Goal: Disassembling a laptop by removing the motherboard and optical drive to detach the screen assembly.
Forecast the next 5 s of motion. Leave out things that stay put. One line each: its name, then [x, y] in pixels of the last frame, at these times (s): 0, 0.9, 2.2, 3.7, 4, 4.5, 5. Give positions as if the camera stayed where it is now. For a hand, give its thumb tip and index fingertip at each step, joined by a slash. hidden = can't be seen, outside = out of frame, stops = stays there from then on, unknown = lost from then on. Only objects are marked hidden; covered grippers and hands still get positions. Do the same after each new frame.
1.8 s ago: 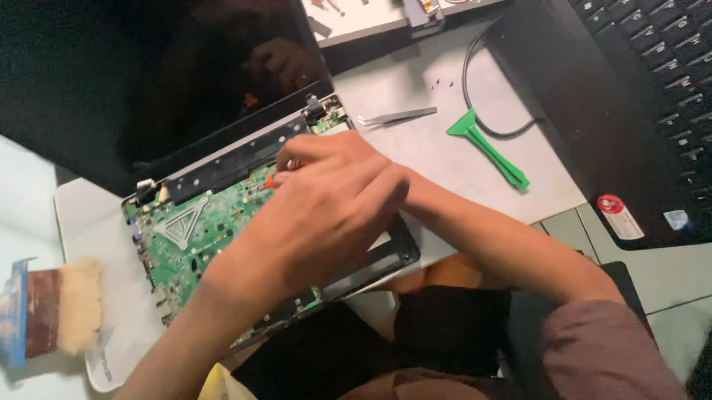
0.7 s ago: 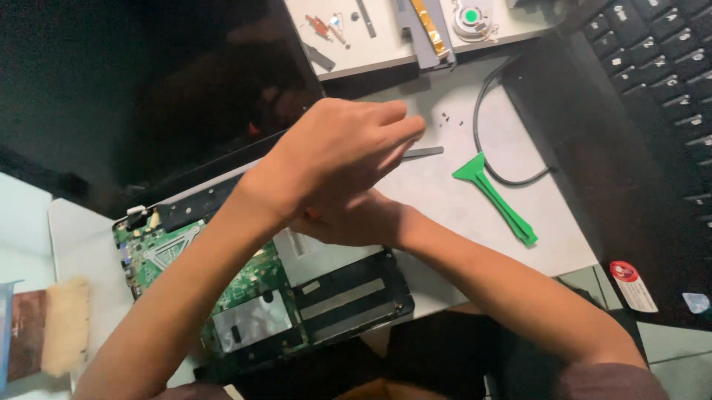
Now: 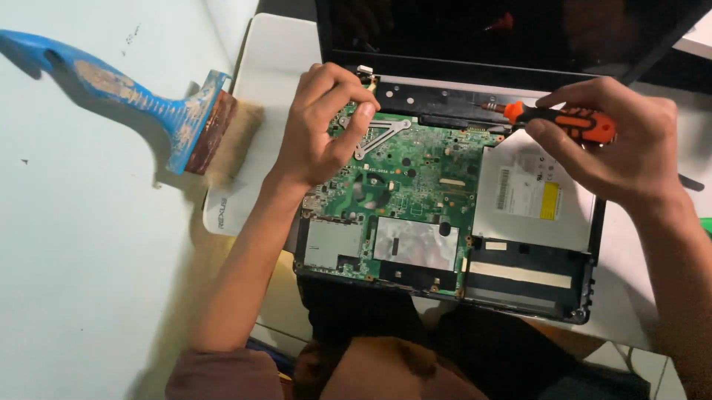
orange and black screwdriver: [553, 120] [511, 98] [499, 113] [513, 103] [525, 101] [381, 70] [362, 69]
left hand: [369, 112]/[374, 113] [322, 81]/[319, 66] [319, 210]/[323, 185] [313, 210]/[314, 178] [316, 127]/[317, 87] [322, 129]/[316, 96] [325, 126]/[320, 98]
right hand: [535, 128]/[554, 97] [507, 109]/[509, 83] [498, 118]/[500, 97] [511, 107]/[512, 85] [521, 112]/[523, 82] [369, 71]/[372, 62] [355, 68]/[354, 55]

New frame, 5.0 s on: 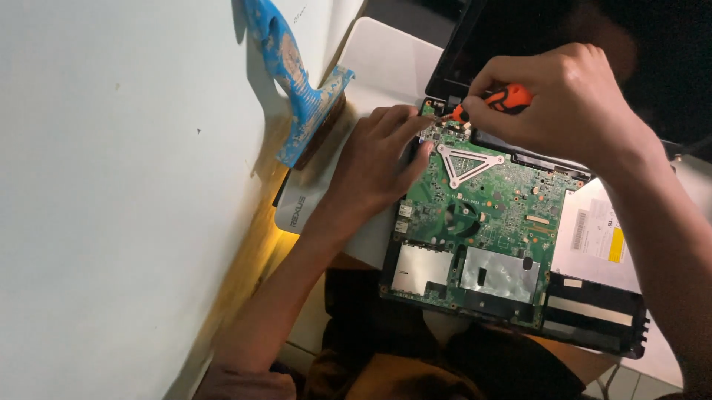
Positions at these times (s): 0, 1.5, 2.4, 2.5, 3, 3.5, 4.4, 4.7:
orange and black screwdriver: [487, 104] [437, 96] [436, 85] [431, 81] [424, 83] [417, 85] [432, 79] [433, 76]
left hand: [427, 149]/[431, 120] [423, 147]/[426, 120] [420, 144]/[417, 118] stops
right hand: [480, 102]/[483, 90] [418, 64]/[463, 64] [428, 102]/[425, 44] [411, 86]/[459, 68] [420, 77]/[427, 56] [417, 114]/[394, 65] [424, 102]/[403, 37] [432, 101]/[422, 56]

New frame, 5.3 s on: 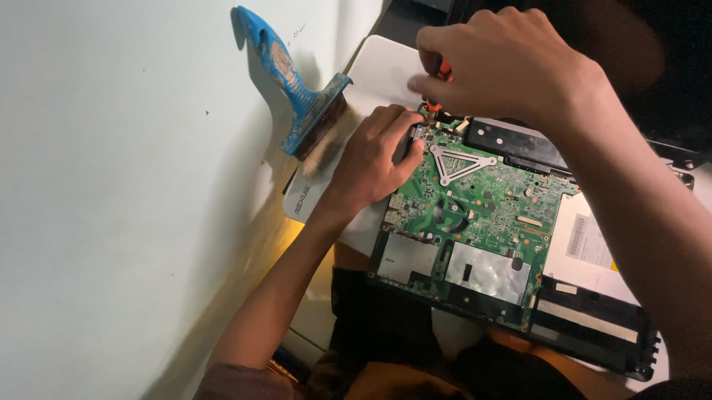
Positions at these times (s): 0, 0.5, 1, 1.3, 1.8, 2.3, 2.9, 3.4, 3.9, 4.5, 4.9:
orange and black screwdriver: [439, 80] [439, 78] [461, 96] [501, 99] outside outside outside [696, 204] [641, 195] [540, 178] [534, 180]
green laptop motherboard: [467, 218] [467, 218] [467, 218] [467, 218] [467, 218] [467, 218] [467, 218] [467, 218] [467, 218] [467, 218] [459, 230]
small black screw: hidden hidden hidden [447, 130] [620, 199] outside hidden hidden hidden hidden hidden
left hand: [418, 144]/[422, 119] [419, 144]/[421, 119] [421, 143]/[425, 119] [423, 146]/[426, 120] [597, 209]/[596, 204] outside outside outside [413, 169]/[414, 156] [405, 165]/[408, 152] [409, 165]/[412, 148]
right hand: [422, 79]/[443, 60] [423, 102]/[432, 61] [453, 95]/[449, 75] [493, 95]/[497, 81] [704, 168]/outside outside outside outside unknown

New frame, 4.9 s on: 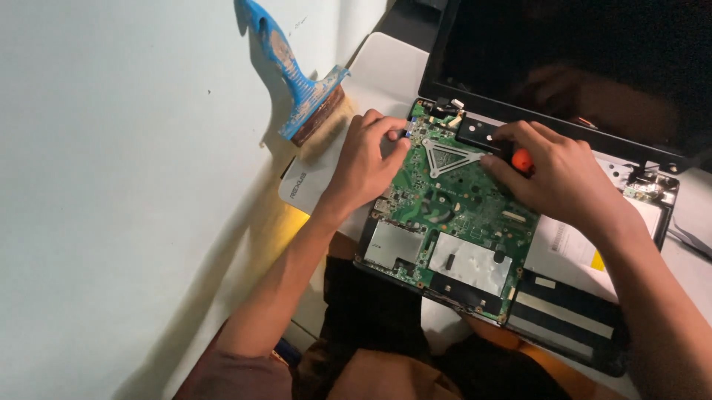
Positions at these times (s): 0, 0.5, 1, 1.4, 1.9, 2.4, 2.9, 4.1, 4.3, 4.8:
orange and black screwdriver: [523, 161] [517, 161] [510, 166] [520, 165] [545, 173] [570, 173] [579, 188] [557, 188] [556, 188] [560, 184]
green laptop motherboard: [451, 209] [447, 205] [446, 214] [450, 213] [447, 222] stops
left hand: [404, 144]/[407, 128] [411, 139]/[407, 128] [406, 141]/[396, 142] [417, 143]/[405, 128] [417, 148]/[415, 132] [420, 145]/[418, 130] [417, 143]/[414, 128] [420, 157]/[421, 119] [421, 154]/[420, 115] [424, 172]/[428, 121]
right hand: [487, 163]/[503, 137] [490, 157]/[503, 126] [479, 169]/[499, 134] [483, 175]/[504, 135] [512, 178]/[513, 158] [537, 158]/[521, 156] [557, 151]/[530, 150] [530, 203]/[536, 192] stops

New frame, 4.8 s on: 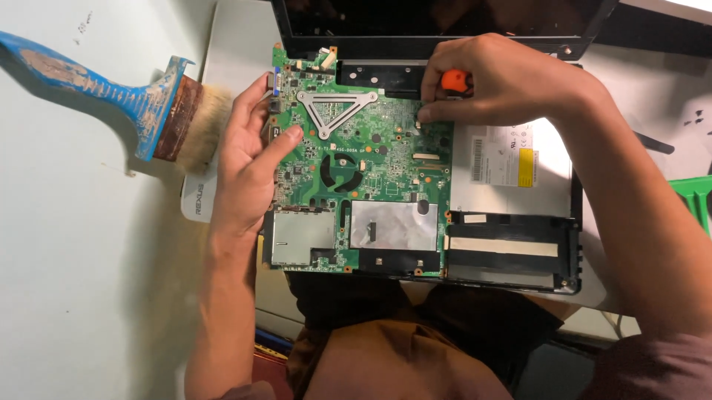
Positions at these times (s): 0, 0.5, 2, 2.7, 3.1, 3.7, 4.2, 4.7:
orange and black screwdriver: [456, 82] [462, 79] [483, 90] [479, 80] [481, 78] stops
green laptop motherboard: [360, 176] [360, 178] [341, 182] [339, 183] [340, 183] [342, 183] [339, 179] [336, 181]
left hand: [298, 139]/[276, 77] [292, 140]/[273, 84] [270, 130]/[269, 83] [266, 136]/[257, 89] stops
right hand: [429, 121]/[436, 104] [432, 129]/[429, 98] [442, 49]/[421, 91] [451, 114]/[431, 112] [454, 110]/[434, 107] [457, 110]/[431, 104] [447, 101]/[424, 95] [464, 109]/[427, 96]

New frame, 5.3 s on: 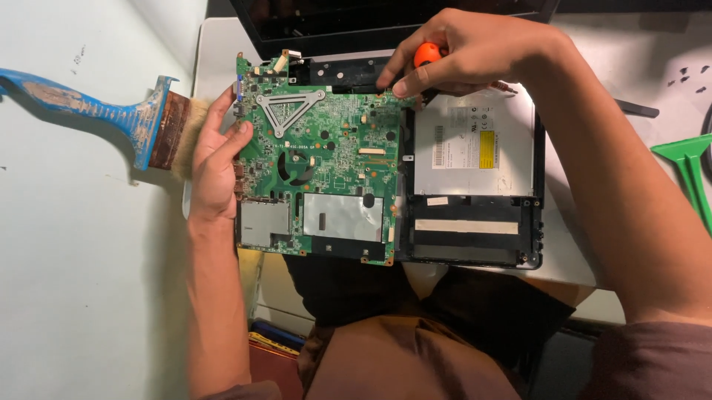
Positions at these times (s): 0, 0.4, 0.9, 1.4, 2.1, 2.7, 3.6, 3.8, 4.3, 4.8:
orange and black screwdriver: [439, 61] [441, 49] [420, 73] [413, 80] [411, 97] [406, 104] [513, 184] [553, 222] outside outside
green laptop motherboard: [318, 170] [318, 174] [321, 177] [328, 179] [336, 184] [338, 187] [378, 168] [400, 182] outside outside
left hand: [250, 130]/[241, 86] [247, 132]/[246, 89] [244, 126]/[243, 85] [252, 132]/[249, 89] [263, 131]/[260, 84] [264, 134]/[260, 90] [294, 135]/[287, 85] [299, 136]/[302, 90] [325, 153]/[376, 145] [370, 172]/[387, 181]
right hand: [408, 97]/[391, 89] [434, 89]/[388, 74] [410, 101]/[387, 97] [395, 120]/[377, 108] [407, 134]/[386, 133] [406, 137]/[425, 131] [485, 207]/[466, 170] [506, 226]/[506, 248] outside outside

